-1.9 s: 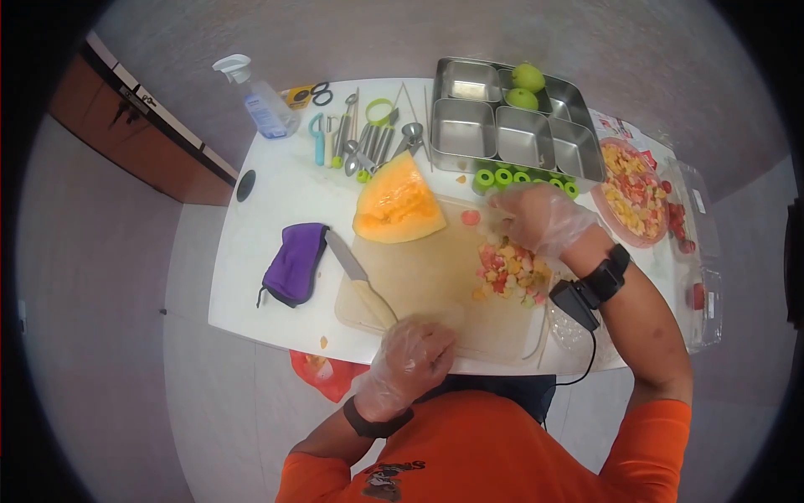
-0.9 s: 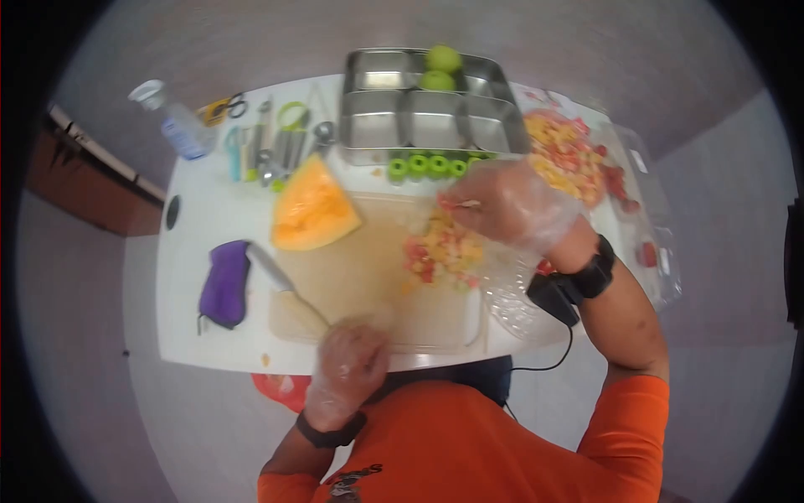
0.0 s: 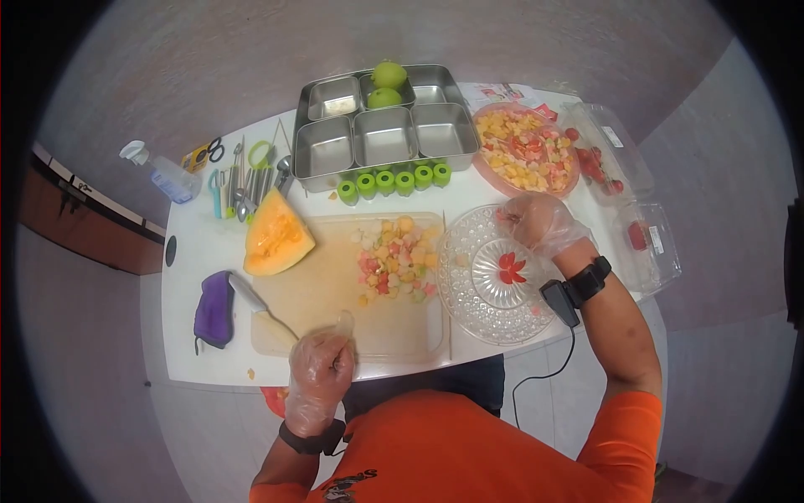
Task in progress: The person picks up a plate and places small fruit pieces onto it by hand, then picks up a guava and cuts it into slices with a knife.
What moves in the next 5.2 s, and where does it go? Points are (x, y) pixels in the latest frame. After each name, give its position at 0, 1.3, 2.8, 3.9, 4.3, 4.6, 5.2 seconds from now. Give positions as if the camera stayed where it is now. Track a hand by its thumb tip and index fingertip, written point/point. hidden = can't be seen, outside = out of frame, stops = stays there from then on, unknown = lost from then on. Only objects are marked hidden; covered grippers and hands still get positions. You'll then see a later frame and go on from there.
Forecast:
left hand: (340, 343)/(344, 339) (343, 348)/(342, 339) (480, 218)/(480, 197) (412, 252)/(407, 255) stops
right hand: (504, 217)/(511, 215) (572, 250)/(573, 242) (580, 282)/(584, 285) (576, 282)/(576, 283) stops

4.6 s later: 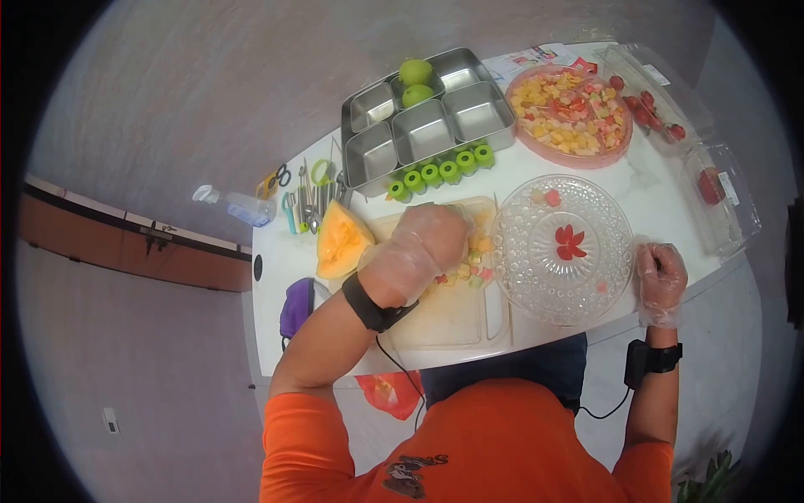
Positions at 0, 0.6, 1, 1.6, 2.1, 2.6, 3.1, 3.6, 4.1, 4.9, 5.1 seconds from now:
orange melon piece: hidden hidden hidden hidden hidden hidden hidden hidden hidden (503, 232) (521, 225)
left hand: (453, 240)/(454, 240) (457, 238)/(453, 239) (460, 244)/(458, 239) (460, 242)/(458, 239) (519, 216)/(508, 209) (513, 197)/(506, 192) (512, 191)/(507, 184) (472, 251)/(469, 240) (473, 246)/(476, 236) (496, 244)/(495, 226) (511, 230)/(511, 217)

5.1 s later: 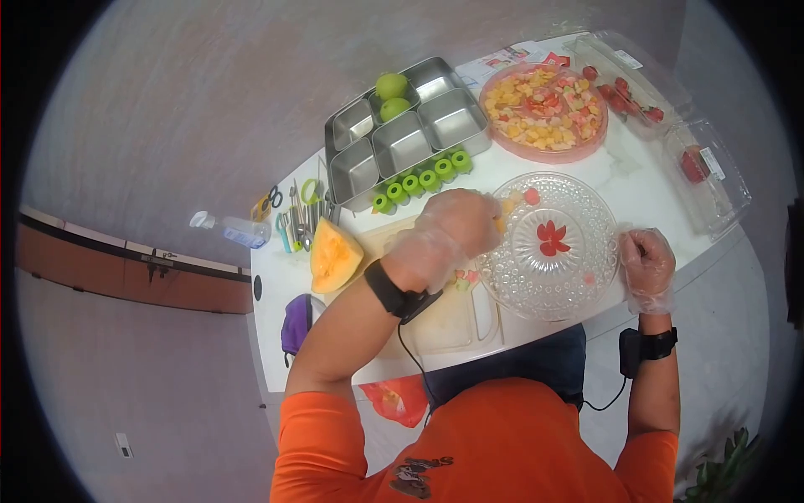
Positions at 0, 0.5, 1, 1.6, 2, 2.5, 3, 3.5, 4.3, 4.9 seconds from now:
left hand: (490, 232)/(490, 219) (487, 220)/(486, 212) (484, 209)/(484, 208) (433, 249)/(431, 231) (442, 246)/(442, 248) (436, 250)/(439, 240) (434, 242)/(436, 239) (485, 230)/(484, 226) (425, 336)/(422, 331) (425, 346)/(419, 345)
right hand: (626, 238)/(631, 239) (626, 238)/(632, 238) (626, 238)/(631, 239) (625, 238)/(629, 239) (625, 238)/(628, 238) (627, 237)/(629, 237) (624, 238)/(628, 239) (626, 237)/(629, 237) (619, 217)/(620, 197) (440, 243)/(438, 218)

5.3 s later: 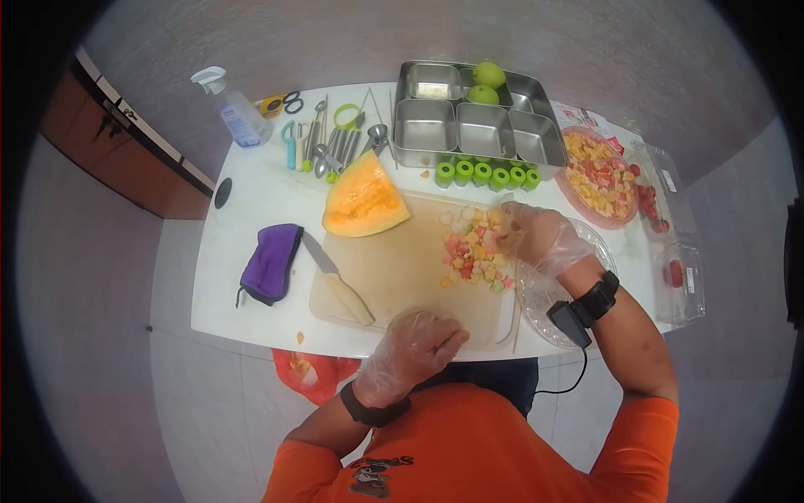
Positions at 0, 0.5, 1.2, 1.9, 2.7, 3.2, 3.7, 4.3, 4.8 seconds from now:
pale fruit piece: hidden hidden (479, 225) (508, 228) (584, 238) (591, 242) hidden hidden hidden
right hand: (507, 242)/(506, 209) (512, 237)/(506, 206) (492, 236)/(485, 221) (519, 229)/(521, 223) (583, 239)/(586, 239) (601, 233)/(600, 234) (592, 249)/(587, 247) (525, 223)/(516, 200) (502, 218)/(496, 213)

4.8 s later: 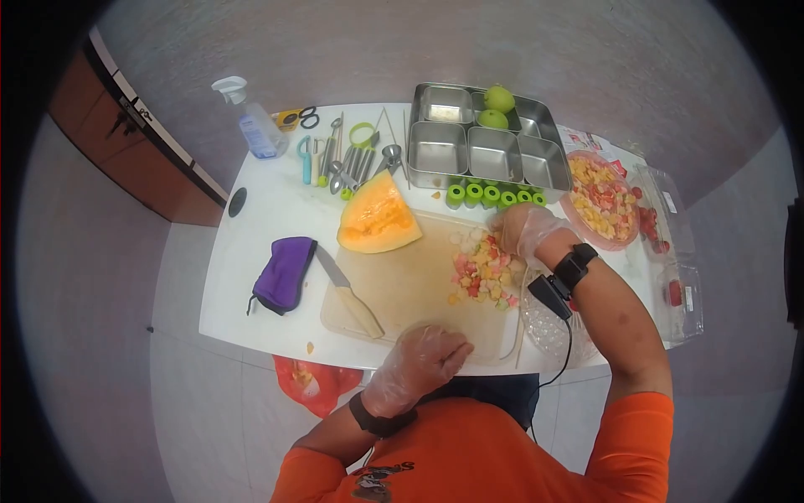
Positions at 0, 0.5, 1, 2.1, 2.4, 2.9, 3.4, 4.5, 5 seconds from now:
yellow-orange melon ball: (496, 231) (522, 228) (538, 271) stops
left hand: (465, 346)/(461, 346) (465, 347)/(460, 347) (467, 347)/(463, 345) (469, 345)/(466, 343) (469, 347)/(466, 345) (472, 348)/(471, 336) (512, 294)/(506, 274) (496, 283)/(501, 268) (493, 280)/(502, 270)
right hand: (508, 239)/(503, 234) (531, 235)/(530, 229) (613, 260)/(614, 260) (545, 310)/(547, 299) (546, 306)/(547, 291) (621, 314)/(625, 304) (626, 300)/(627, 296) stops

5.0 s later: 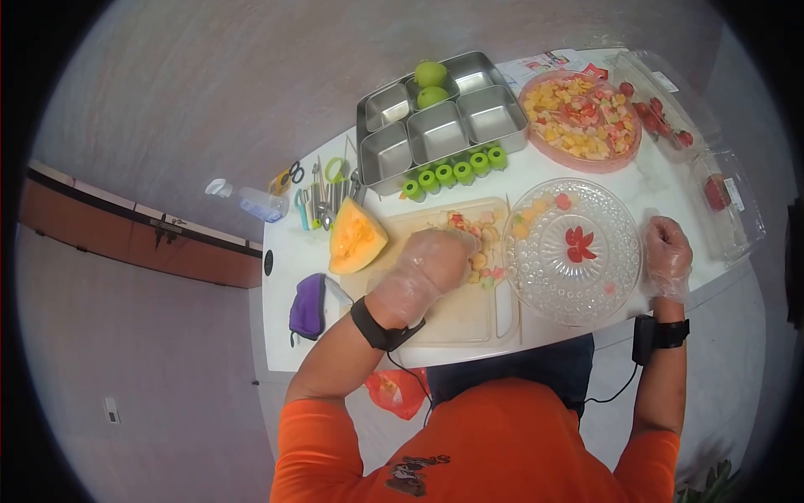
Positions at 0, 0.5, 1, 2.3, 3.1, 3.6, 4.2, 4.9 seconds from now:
orange melon chunk: hidden (478, 259) (522, 245) (522, 263) stops
pale yellow melon piece: hidden hidden hidden hidden hidden (442, 220) (476, 245) (521, 280)
left hand: (463, 260)/(474, 245) (464, 265)/(475, 251) (519, 253)/(511, 233) (521, 275)/(508, 248) (423, 238)/(420, 211) (435, 227)/(441, 215) (474, 255)/(476, 250) (520, 278)/(503, 273)

